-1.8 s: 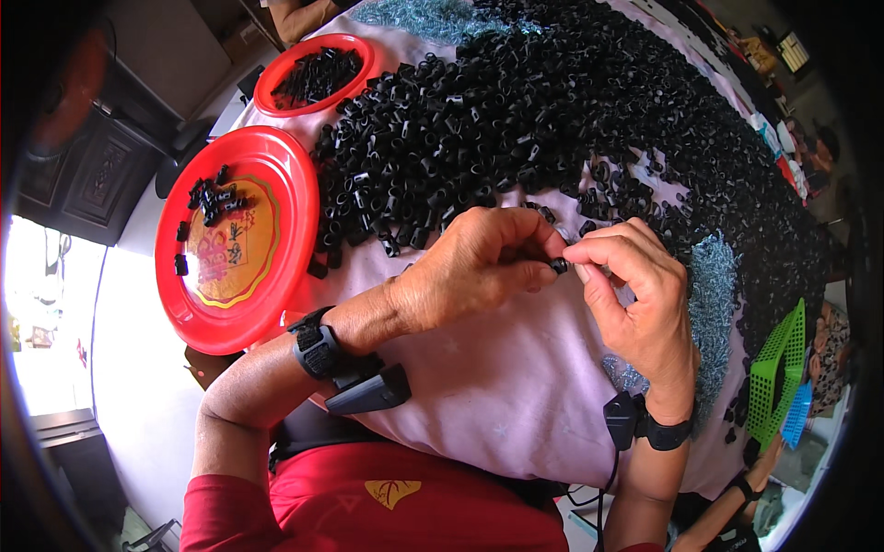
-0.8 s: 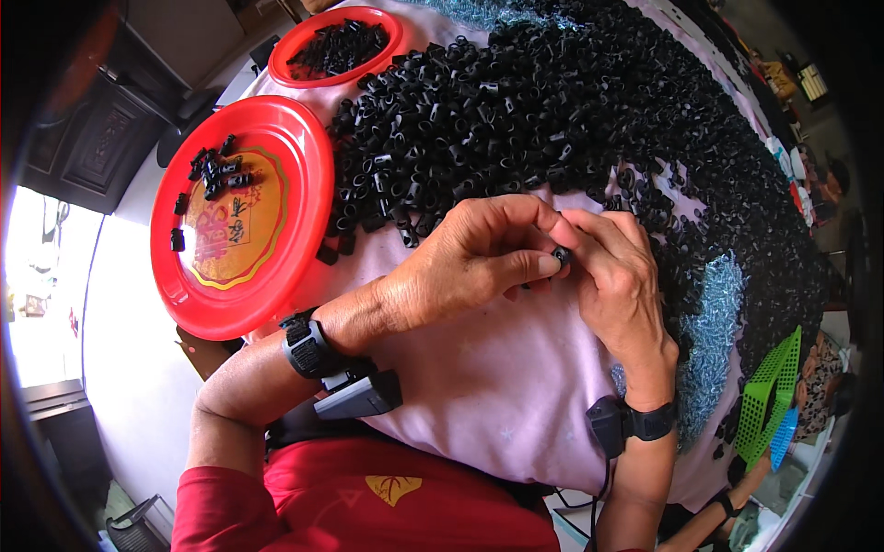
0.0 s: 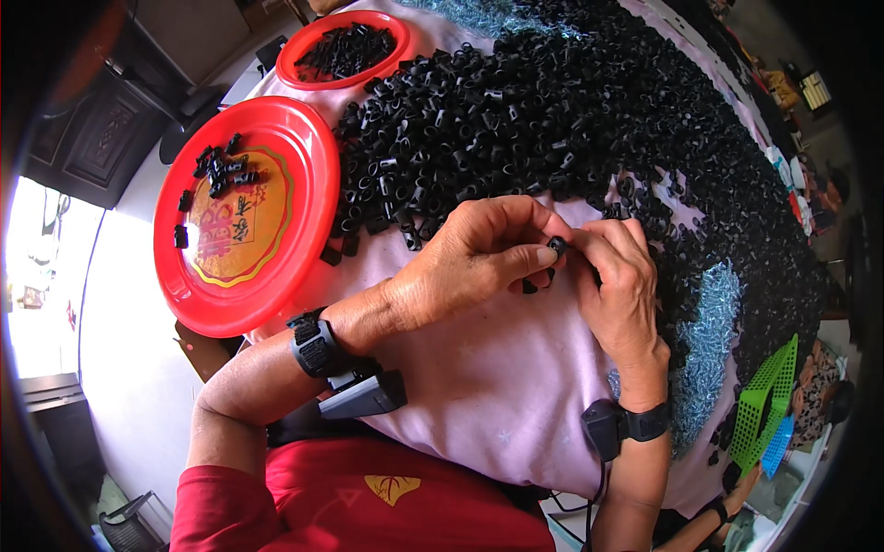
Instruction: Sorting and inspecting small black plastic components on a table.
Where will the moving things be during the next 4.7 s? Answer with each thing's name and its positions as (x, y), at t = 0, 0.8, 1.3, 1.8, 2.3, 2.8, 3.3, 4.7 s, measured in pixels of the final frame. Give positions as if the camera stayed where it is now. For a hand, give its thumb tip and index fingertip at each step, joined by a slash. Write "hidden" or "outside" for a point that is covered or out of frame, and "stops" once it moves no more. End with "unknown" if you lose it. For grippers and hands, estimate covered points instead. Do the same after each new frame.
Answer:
small black plastic clip: (557, 246) (560, 257) (562, 261) (565, 272) (570, 267) (575, 264) (576, 271) (584, 262)
left hand: (552, 255)/(565, 237) (555, 265)/(560, 248) (558, 273)/(562, 253) (556, 281)/(553, 262) (559, 274)/(554, 263) (564, 265)/(559, 257) (567, 272)/(571, 264) (574, 247)/(576, 265)
right hand: (584, 257)/(574, 233) (585, 258)/(582, 241) (585, 259)/(583, 246) (587, 271)/(585, 260) (585, 264)/(586, 257) (593, 266)/(587, 245) (595, 268)/(594, 256) (568, 282)/(580, 226)

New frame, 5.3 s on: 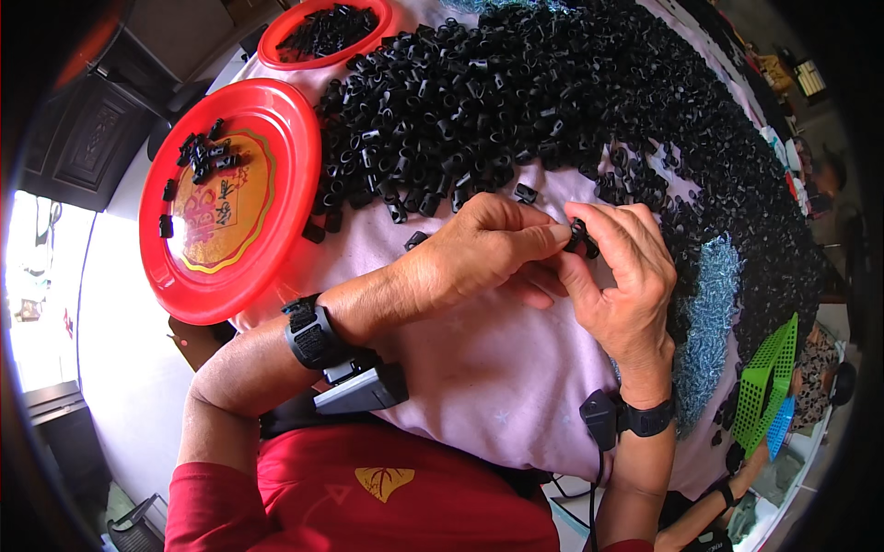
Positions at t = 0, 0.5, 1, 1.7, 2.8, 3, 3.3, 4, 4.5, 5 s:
small black plastic clip: (576, 229) (577, 249) (573, 249) hidden (254, 125) stops
small black plastic clip: hidden hidden hidden hidden hidden (571, 231) (569, 238) (583, 233) (588, 227) (566, 196)
left hand: (568, 224)/(576, 254) (569, 231)/(576, 261) (557, 234)/(568, 255) (215, 136)/(248, 126) (549, 246)/(561, 233) (556, 244)/(567, 230) (553, 245)/(572, 226) (572, 222)/(583, 224) (567, 220)/(587, 224) (546, 192)/(564, 199)
right hand: (567, 247)/(576, 200) (566, 249)/(571, 211) (556, 258)/(566, 207) (563, 252)/(560, 239) (649, 236)/(646, 233) (631, 284)/(630, 275) (621, 276)/(625, 268) (611, 252)/(613, 235) (622, 238)/(617, 211) (619, 219)/(608, 180)

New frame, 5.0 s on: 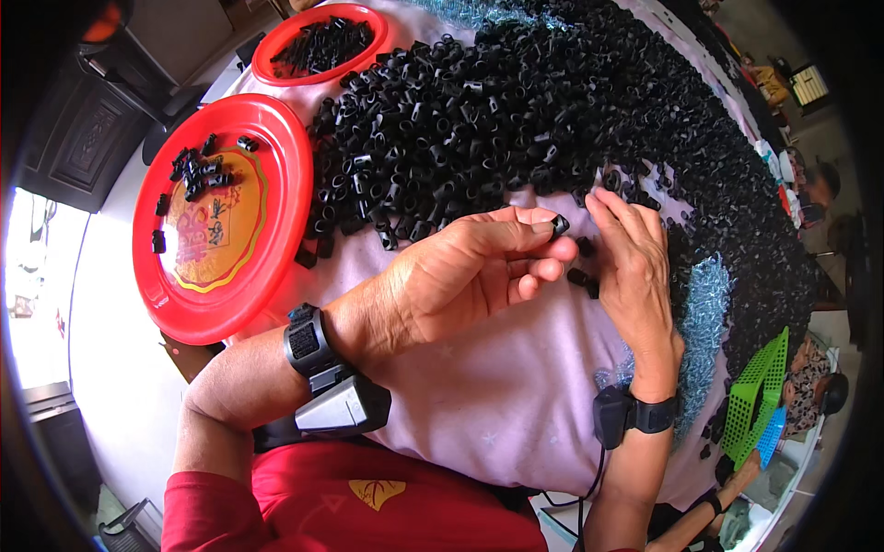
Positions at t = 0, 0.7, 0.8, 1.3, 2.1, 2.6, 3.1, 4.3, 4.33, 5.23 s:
small black plastic clip: (558, 225) (569, 255) (572, 255) (572, 258) (577, 263) (579, 271) (569, 272) (583, 251) (583, 251) (297, 161)
left hand: (538, 221)/(556, 228) (560, 257)/(575, 255) (560, 258)/(575, 256) (565, 258)/(577, 252) (567, 265)/(574, 257) (572, 275)/(575, 267) (557, 281)/(555, 272) (568, 240)/(585, 253) (567, 240)/(585, 253) (537, 228)/(556, 252)
right hand: (611, 242)/(601, 204) (587, 261)/(582, 240) (586, 261)/(581, 240) (595, 260)/(587, 237) (597, 263)/(596, 243) (599, 269)/(602, 255) (587, 275)/(589, 265) (557, 276)/(576, 217) (557, 276)/(576, 217) (589, 261)/(596, 232)

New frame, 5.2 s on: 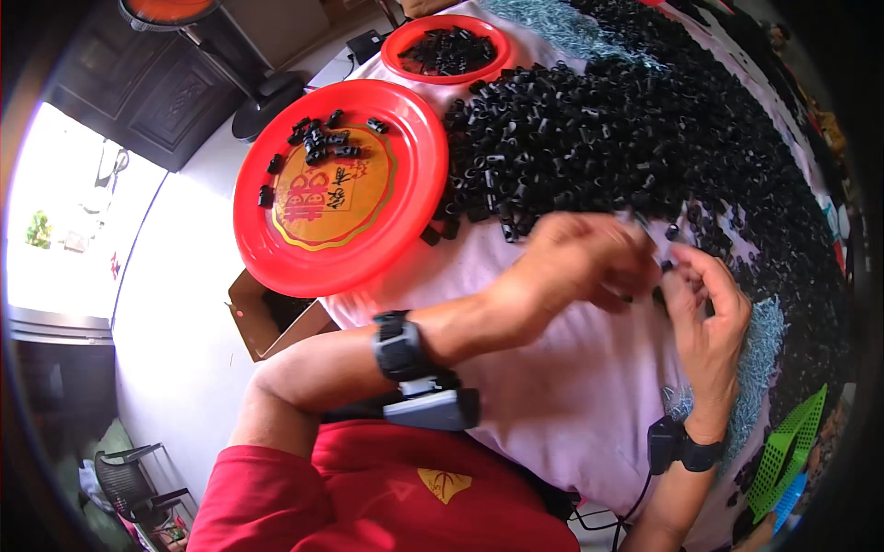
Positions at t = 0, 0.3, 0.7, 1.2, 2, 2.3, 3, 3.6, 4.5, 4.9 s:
small black plastic clip: (433, 144) (374, 126) (319, 171) stops
left hand: (635, 238)/(645, 263) (350, 123)/(391, 121) (479, 152)/(515, 179) (636, 246)/(639, 234) (629, 279)/(642, 267) (609, 267)/(621, 256) (642, 252)/(651, 251) (643, 250)/(657, 261) (644, 258)/(657, 263) (648, 269)/(656, 266)
right hand: (670, 276)/(677, 253) (660, 276)/(657, 265) (693, 277)/(687, 263) (687, 284)/(688, 266) (691, 360)/(696, 352) (684, 351)/(685, 345) (676, 290)/(681, 280) (676, 286)/(675, 266) (681, 281)/(681, 268) (674, 276)/(675, 254)

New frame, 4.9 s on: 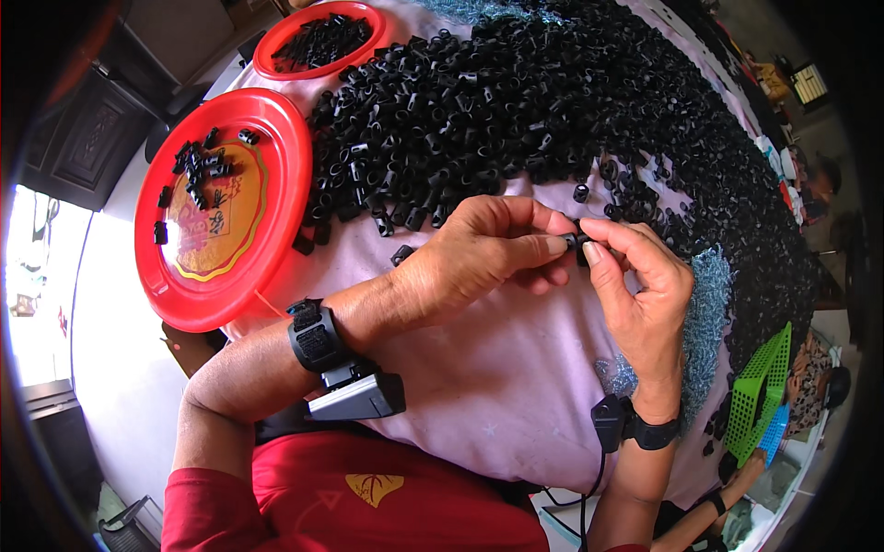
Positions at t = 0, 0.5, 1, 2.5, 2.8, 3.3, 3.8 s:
left hand: (561, 242)/(571, 236) (565, 257)/(566, 249) (563, 266)/(559, 257) (570, 238)/(577, 268) (569, 243)/(577, 269) (572, 237)/(585, 268) (571, 246)/(581, 280)
right hand: (595, 245)/(591, 220) (588, 259)/(590, 242) (586, 264)/(590, 253) (573, 265)/(580, 216) (572, 264)/(577, 218) (563, 262)/(578, 210) (565, 266)/(573, 227)

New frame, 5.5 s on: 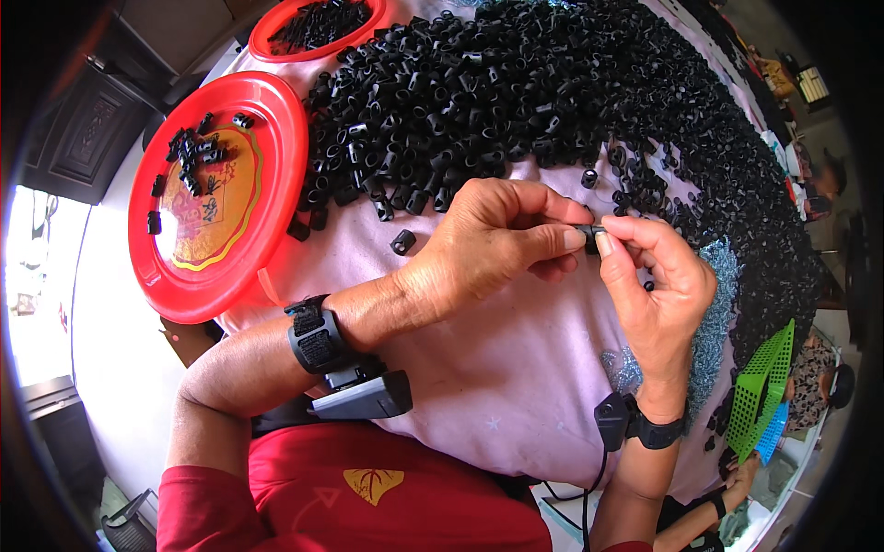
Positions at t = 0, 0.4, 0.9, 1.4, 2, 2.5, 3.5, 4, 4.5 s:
small black plastic clip: (588, 232) (588, 244) (589, 225) (593, 225) (602, 227) (597, 231) (234, 126) hidden hidden
left hand: (579, 234)/(584, 225) (574, 250)/(580, 240) (580, 236)/(577, 226) (586, 217)/(588, 234) (592, 221)/(595, 243) (586, 222)/(595, 257) (223, 120)/(254, 113) (282, 184)/(268, 146) (369, 195)/(367, 151)
right hand: (606, 237)/(612, 222) (599, 249)/(607, 239) (598, 241)/(602, 223) (586, 253)/(601, 195) (575, 257)/(593, 195) (586, 248)/(595, 197) (591, 227)/(588, 212) (626, 241)/(625, 223) (617, 343)/(628, 328)

